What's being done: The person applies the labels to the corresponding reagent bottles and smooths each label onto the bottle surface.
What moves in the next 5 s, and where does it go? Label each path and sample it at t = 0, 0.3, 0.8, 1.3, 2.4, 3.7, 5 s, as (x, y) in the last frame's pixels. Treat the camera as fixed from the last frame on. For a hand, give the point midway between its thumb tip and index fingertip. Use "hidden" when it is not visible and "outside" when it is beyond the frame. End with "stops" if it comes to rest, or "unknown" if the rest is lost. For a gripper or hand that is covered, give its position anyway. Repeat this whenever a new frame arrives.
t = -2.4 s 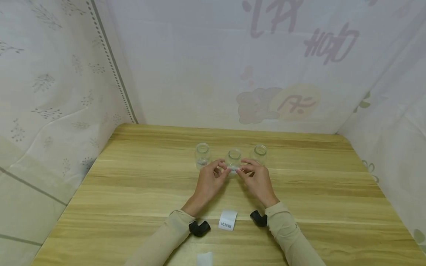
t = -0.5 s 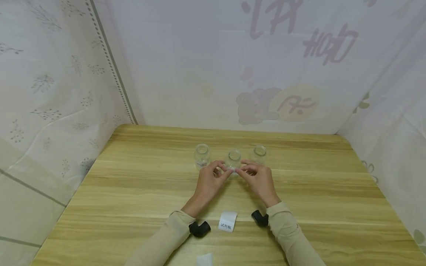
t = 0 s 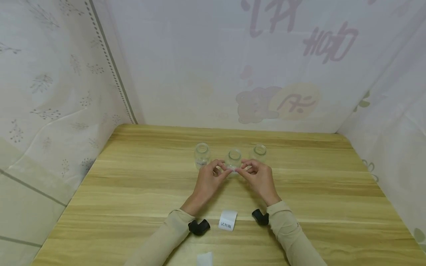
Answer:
small white printed label: (226, 225) (226, 225) (226, 225) (226, 225) (226, 225) (226, 225) (233, 205)
curled white label backing paper: (228, 220) (228, 220) (228, 220) (228, 220) (228, 220) (228, 220) (233, 198)
left hand: (223, 172) (222, 172) (223, 173) (221, 173) (222, 173) (220, 173) (221, 195)
right hand: (234, 170) (235, 170) (233, 165) (234, 166) (234, 167) (236, 166) (235, 194)

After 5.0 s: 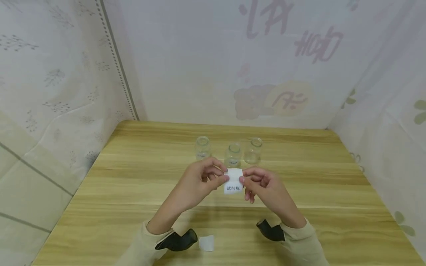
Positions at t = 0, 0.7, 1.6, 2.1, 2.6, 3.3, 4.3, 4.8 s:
small white printed label: (233, 188) (237, 187) (239, 186) (238, 187) (234, 186) (231, 178) (239, 173) (255, 157)
curled white label backing paper: (234, 181) (242, 179) (242, 177) (241, 178) (232, 198) (231, 216) stops
left hand: (223, 178) (229, 182) (229, 190) (228, 190) (224, 184) (220, 177) (227, 176) (246, 159)
right hand: (235, 179) (241, 182) (242, 180) (240, 180) (231, 198) (236, 176) (243, 174) (256, 159)

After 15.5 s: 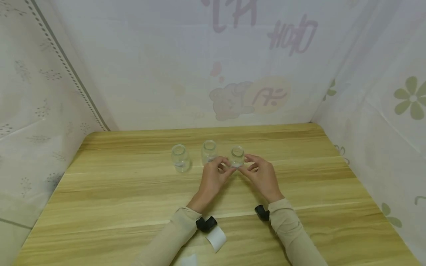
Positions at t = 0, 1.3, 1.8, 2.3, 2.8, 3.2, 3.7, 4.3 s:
flat white label backing paper: (188, 261) (188, 261) (188, 261) (188, 261) (193, 249) (192, 244) stops
left hand: (227, 169) (226, 169) (223, 167) (193, 219) (188, 255) (181, 233) (186, 216) (184, 205)
right hand: (237, 162) (238, 163) (244, 162) (233, 190) (210, 230) (208, 214) (203, 172) (203, 183)

